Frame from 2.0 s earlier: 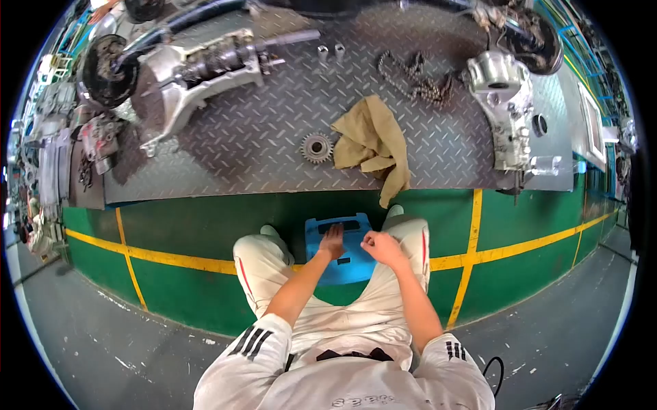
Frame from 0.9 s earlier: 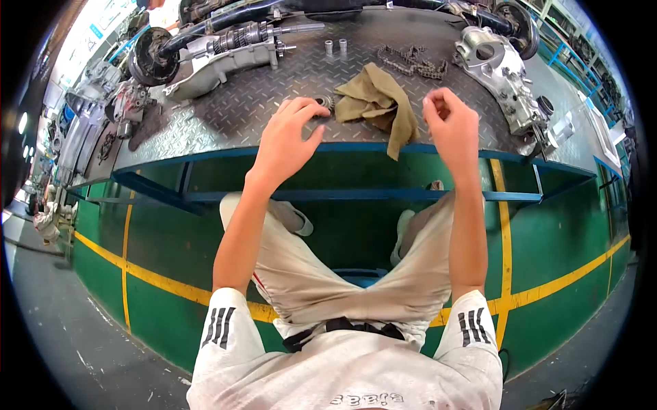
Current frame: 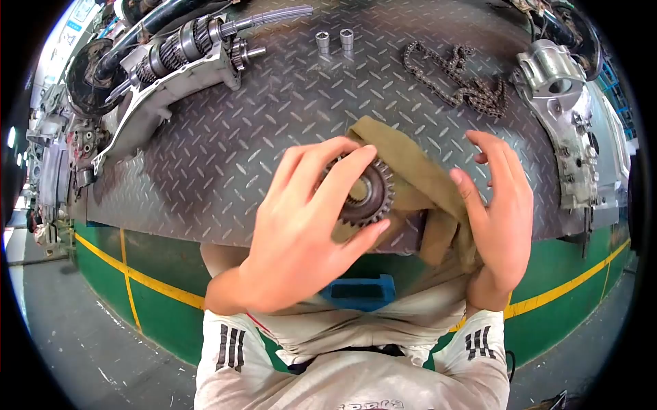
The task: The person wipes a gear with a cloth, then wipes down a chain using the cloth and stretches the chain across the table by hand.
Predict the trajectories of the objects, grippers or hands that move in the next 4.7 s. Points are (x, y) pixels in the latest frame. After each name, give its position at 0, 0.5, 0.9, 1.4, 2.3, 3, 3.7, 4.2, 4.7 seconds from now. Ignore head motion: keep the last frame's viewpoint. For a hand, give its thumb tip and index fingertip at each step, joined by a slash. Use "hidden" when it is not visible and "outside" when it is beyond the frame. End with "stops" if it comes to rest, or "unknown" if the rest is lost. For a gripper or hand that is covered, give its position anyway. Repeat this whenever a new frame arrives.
metal gear: (358, 191) (367, 215) (362, 200) (381, 196) (404, 211) (389, 198) (425, 250) (413, 259) (413, 253)
olive-brown cloth: (413, 184) (383, 198) (379, 185) (393, 164) (427, 188) (408, 154) (383, 169) (386, 217) (383, 189)
left hand: (370, 221)/(372, 153) (368, 229)/(373, 180) (368, 225)/(364, 187) (372, 225)/(365, 181) (385, 250)/(402, 189) (391, 228)/(380, 165) (404, 260)/(430, 240) (406, 281)/(439, 271) (393, 270)/(425, 245)
right hand: (457, 169)/(473, 141) (405, 232)/(395, 187) (399, 219)/(390, 182) (425, 208)/(416, 187) (462, 167)/(420, 163) (440, 214)/(390, 191) (451, 247)/(404, 187) (446, 326)/(422, 195) (442, 293)/(411, 204)

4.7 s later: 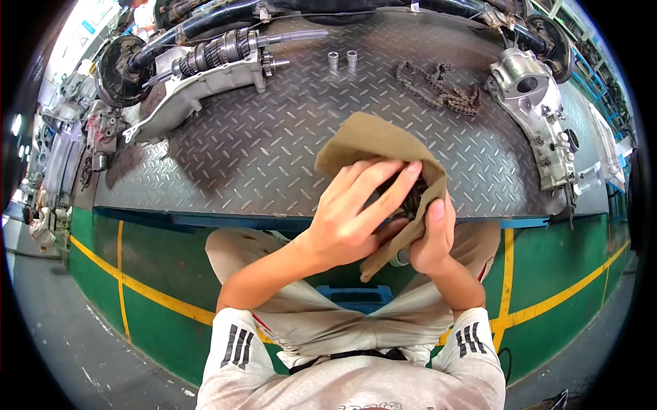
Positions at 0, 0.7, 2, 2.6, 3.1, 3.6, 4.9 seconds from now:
metal gear: (409, 195) (405, 198) (396, 194) (429, 212) (402, 186) (404, 198) hidden
olive-brown cloth: (382, 149) (400, 147) (388, 139) (396, 155) (391, 133) (402, 145) (406, 245)
left hand: (394, 213)/(415, 170) (397, 221)/(400, 154) (395, 206)/(393, 149) (426, 245)/(431, 172) (395, 215)/(399, 141) (405, 222)/(397, 154) (328, 297)/(363, 203)
right hand: (435, 206)/(403, 154) (427, 233)/(396, 160) (426, 226)/(393, 177) (457, 191)/(407, 129) (428, 233)/(380, 168) (445, 233)/(393, 155) (424, 207)/(405, 175)

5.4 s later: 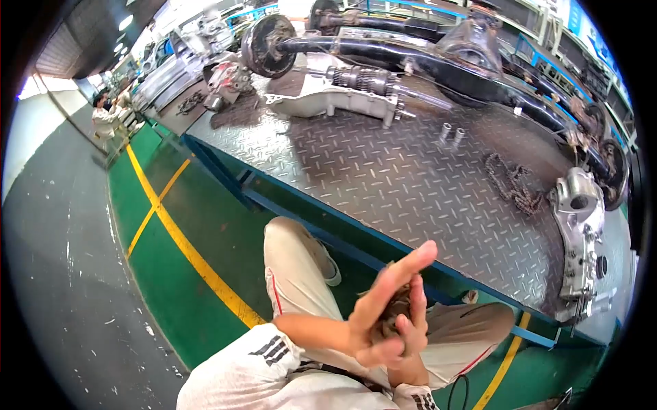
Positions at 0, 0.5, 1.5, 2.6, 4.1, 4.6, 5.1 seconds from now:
olive-brown cloth: (395, 305) (425, 302) (449, 309) (465, 240) (442, 217) (447, 237) (444, 228)
left hand: (393, 334)/(414, 259) (441, 295)/(438, 280) (447, 328)/(465, 294) (458, 243)/(459, 210) (431, 181)/(431, 182) (436, 203)/(441, 196) (421, 216)/(436, 190)
right hand: (391, 340)/(387, 310) (438, 346)/(449, 285) (443, 327)/(455, 274) (455, 256)/(473, 229) (469, 239)/(464, 228) (472, 222)/(473, 208) (444, 223)/(453, 193)

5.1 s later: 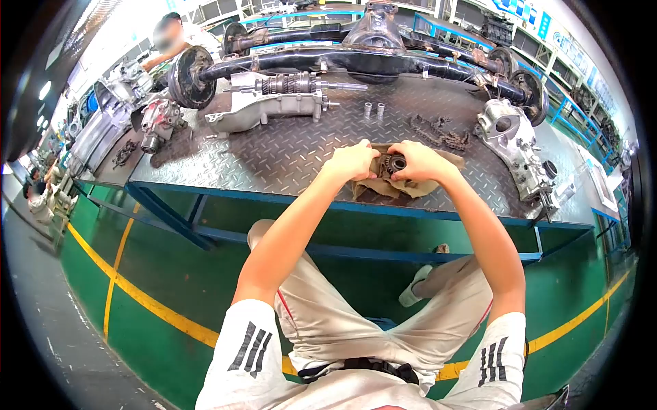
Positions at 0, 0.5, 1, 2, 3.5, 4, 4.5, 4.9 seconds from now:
metal gear: (395, 164) (404, 160) (417, 168) (405, 155) (410, 160) (407, 151) (414, 158) (413, 158)
left hand: (372, 180)/(377, 156) (371, 180)/(376, 158) (374, 159)/(371, 156) (383, 178)/(386, 151) unknown
right hand: (394, 178)/(392, 152) (403, 171)/(402, 149) (420, 178)/(408, 152) (412, 168)/(400, 140) (409, 173)/(408, 151) (406, 164)/(408, 144) (412, 168)/(419, 151) (414, 170)/(415, 153)

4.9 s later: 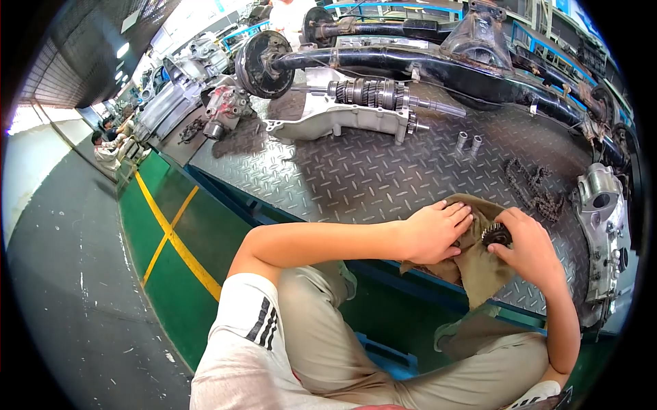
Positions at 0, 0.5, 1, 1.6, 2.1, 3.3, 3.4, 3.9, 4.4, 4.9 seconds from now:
metal gear: (497, 237) (492, 241) (492, 247) (497, 248) (503, 256) (476, 233) (475, 232) (486, 221) (488, 217) (492, 214)
olive-brown cloth: (471, 254) (472, 255) (472, 255) (473, 256) (474, 255) (474, 267) (474, 268) (478, 260) stops
right hand: (493, 249)/(502, 227) (489, 250)/(491, 227) (489, 267)/(479, 223) (488, 258)/(494, 219) (496, 276)/(505, 243) (466, 252)/(483, 215) (466, 252)/(484, 216) (492, 215)/(499, 205) (491, 214)/(501, 200) (499, 207)/(501, 202)

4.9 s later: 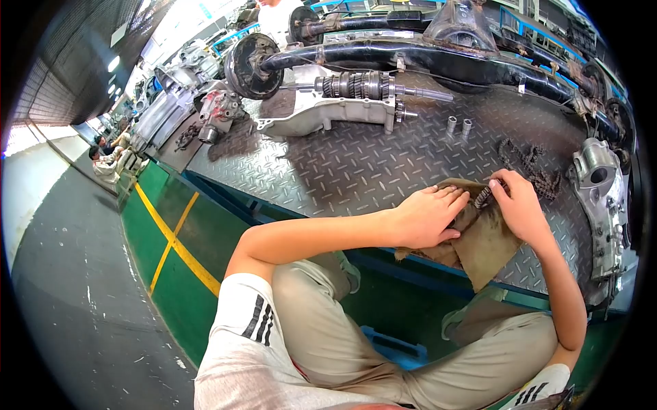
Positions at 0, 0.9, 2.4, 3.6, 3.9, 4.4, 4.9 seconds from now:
metal gear: (486, 195) (478, 200) (468, 230) (479, 205) (486, 220) (473, 222) (475, 221)
olive-brown cloth: (476, 237) (475, 244) (476, 249) stops
left hand: (455, 235)/(465, 193) (457, 235)/(468, 190) (463, 253)/(475, 206) (461, 232)/(471, 186) (469, 241)/(485, 197) (469, 236)/(478, 185) (486, 242)/(507, 190)
right hand: (493, 187)/(494, 182) (472, 208)/(480, 187) (482, 244)/(479, 213) (483, 221)/(479, 190) (486, 219)/(493, 209) (485, 249)/(481, 212) (478, 239)/(474, 198)

